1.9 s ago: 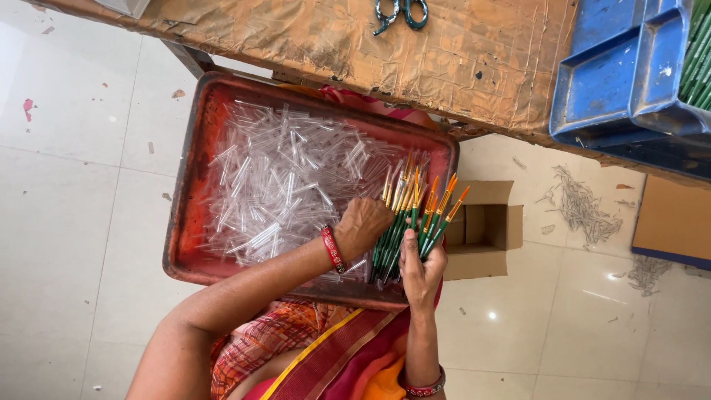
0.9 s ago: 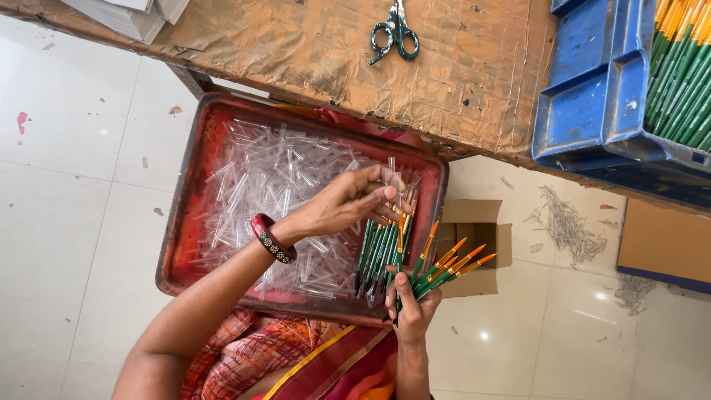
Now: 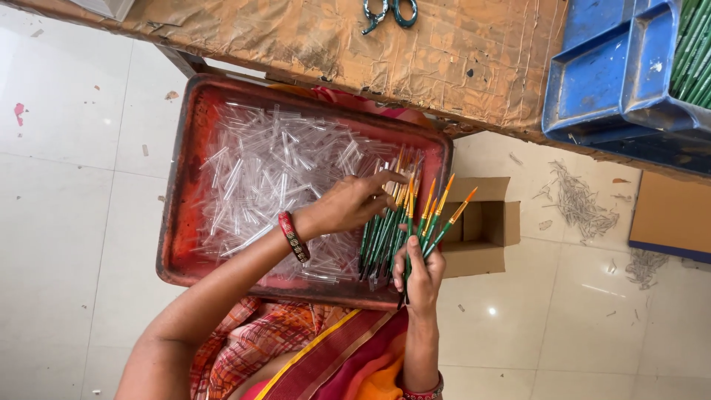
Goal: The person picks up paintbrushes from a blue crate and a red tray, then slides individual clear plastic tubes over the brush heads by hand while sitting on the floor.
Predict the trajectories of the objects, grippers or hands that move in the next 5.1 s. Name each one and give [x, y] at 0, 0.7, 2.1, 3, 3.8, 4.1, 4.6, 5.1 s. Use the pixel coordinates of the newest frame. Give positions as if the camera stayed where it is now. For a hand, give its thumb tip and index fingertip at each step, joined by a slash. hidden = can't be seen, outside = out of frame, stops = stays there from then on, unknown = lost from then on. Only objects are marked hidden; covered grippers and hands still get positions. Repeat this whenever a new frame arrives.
small bunch of green paintbrushes: [425, 239] [412, 245] [414, 226] [417, 231] [423, 237] [405, 218] [414, 235] [408, 230]
left hand: [386, 198]/[394, 167] [400, 204]/[388, 203] [363, 189]/[351, 182] [372, 215]/[371, 207] [395, 194]/[405, 193] [390, 195]/[388, 187] [391, 164]/[401, 162] [401, 185]/[399, 181]
right hand: [415, 238]/[402, 229] [396, 243]/[389, 235] [402, 228]/[406, 217] [408, 234]/[392, 226] [403, 242]/[388, 242] [400, 222]/[394, 222] [397, 245]/[388, 237] [397, 231]/[388, 221]

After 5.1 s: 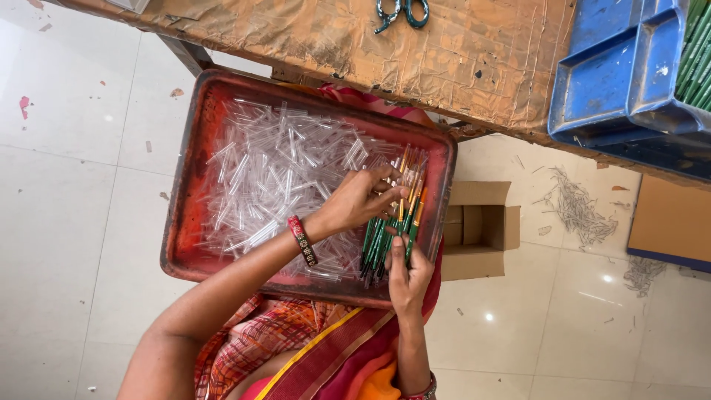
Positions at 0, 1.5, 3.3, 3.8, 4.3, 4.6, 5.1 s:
large bunch of green paintbrushes: hidden hidden outside outside outside [476, 158] [387, 222]
left hand: [403, 192]/[401, 188] [397, 192]/[387, 180] unknown
right hand: [399, 238]/[390, 228] [707, 136]/outside outside outside outside [426, 190]/[431, 170] [355, 243]/[356, 231]

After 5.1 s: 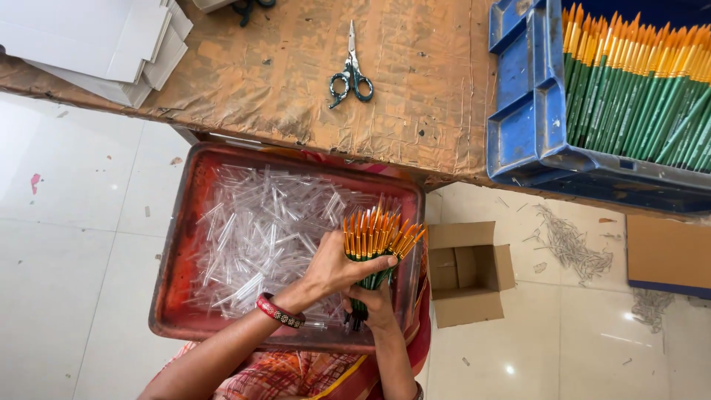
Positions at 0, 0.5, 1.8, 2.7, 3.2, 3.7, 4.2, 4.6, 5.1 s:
large bunch of green paintbrushes: [372, 264] [371, 260] [356, 275] [370, 274] [365, 274] [365, 273] [375, 279] [382, 274] [393, 269]
green paintbrush with orange tip: hidden hidden hidden [318, 221] [320, 220] [319, 214] [384, 58] [371, 79] [356, 104]
green paintbrush with orange tip: hidden hidden hidden hidden hidden hidden [378, 46] [397, 78] [370, 104]
left hand: [391, 261]/[379, 244] [384, 259]/[367, 248] [370, 259]/[363, 250] [366, 259]/[359, 221] [365, 256]/[362, 221] [371, 247]/[360, 232] outside/[410, 13] [415, 42]/[406, 24] [416, 45]/[407, 22]
right hand: [347, 288]/[348, 276] [342, 283]/[346, 271] [335, 307]/[339, 284] [339, 297]/[346, 281] [337, 301]/[344, 291] [338, 303]/[341, 287] [344, 296]/[350, 278] [352, 286]/[363, 269] [364, 283]/[373, 265]

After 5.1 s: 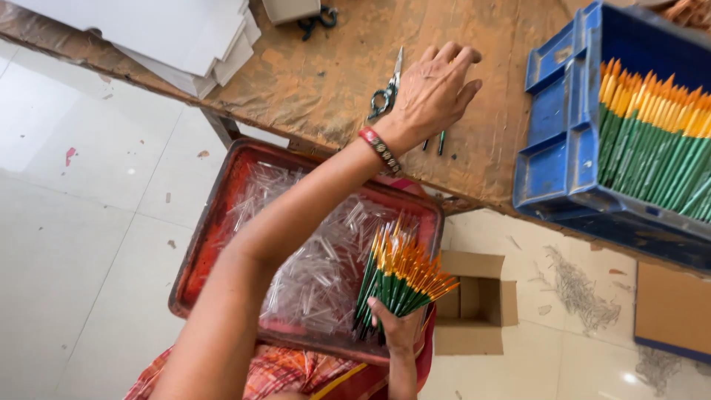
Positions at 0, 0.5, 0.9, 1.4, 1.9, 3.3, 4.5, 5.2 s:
large bunch of green paintbrushes: [402, 291] [419, 320] [422, 323] [434, 307] [435, 320] [430, 343] [398, 303] [432, 327]
left hand: [475, 85]/[471, 62] [368, 223]/[354, 219] [362, 243]/[362, 238] [354, 249]/[358, 249] [387, 239]/[400, 236] [391, 246]/[402, 252] [367, 254]/[367, 251] [396, 250]/[405, 251]
right hand: [371, 299]/[383, 283] [387, 323]/[390, 317] [391, 327]/[392, 322] [401, 303]/[406, 292] [394, 316]/[400, 305] [390, 334]/[394, 327] [376, 307]/[376, 292] [396, 316]/[398, 309]

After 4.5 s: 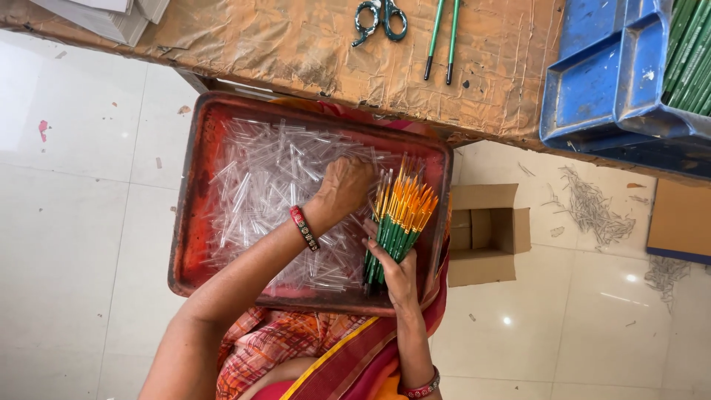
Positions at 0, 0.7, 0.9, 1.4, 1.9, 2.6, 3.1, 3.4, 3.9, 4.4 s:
large bunch of green paintbrushes: [398, 233] [437, 252] [436, 263] [414, 241] [445, 258] [422, 241] [443, 262] [442, 260] [397, 234] [422, 233]
left hand: [358, 185]/[357, 182] [382, 181]/[395, 178] [382, 171]/[398, 169] [384, 202]/[383, 194] [393, 175]/[407, 177] [382, 210]/[381, 198] [392, 177]/[407, 180] [395, 191]/[401, 196] [345, 194]/[345, 198] [342, 205]/[345, 205]
right hand: [375, 242]/[373, 226] [397, 248]/[399, 240] [392, 259]/[393, 251] [395, 239]/[400, 237] [402, 259]/[405, 252] [399, 240]/[406, 246] [403, 257]/[404, 252] [399, 257]/[403, 251] [390, 238]/[400, 233] [399, 230]/[401, 234]

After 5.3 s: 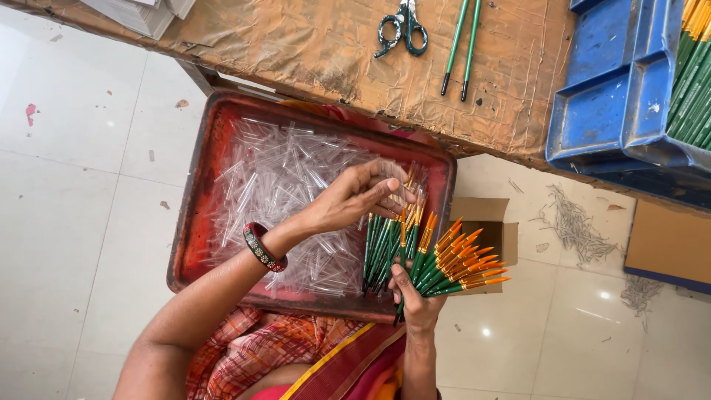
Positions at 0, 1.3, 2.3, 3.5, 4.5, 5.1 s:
large bunch of green paintbrushes: [439, 274] [441, 268] [442, 272] [438, 274] [384, 238] [435, 246]
left hand: [394, 184]/[406, 186] [406, 196]/[411, 200] [399, 177]/[409, 183] [406, 171]/[414, 180] [348, 206]/[346, 203] [353, 216]/[351, 223]
right hand: [399, 267]/[405, 261] [398, 255]/[406, 257] [401, 266]/[404, 261] [397, 269]/[398, 262] [368, 246]/[369, 232] [407, 244]/[403, 239]

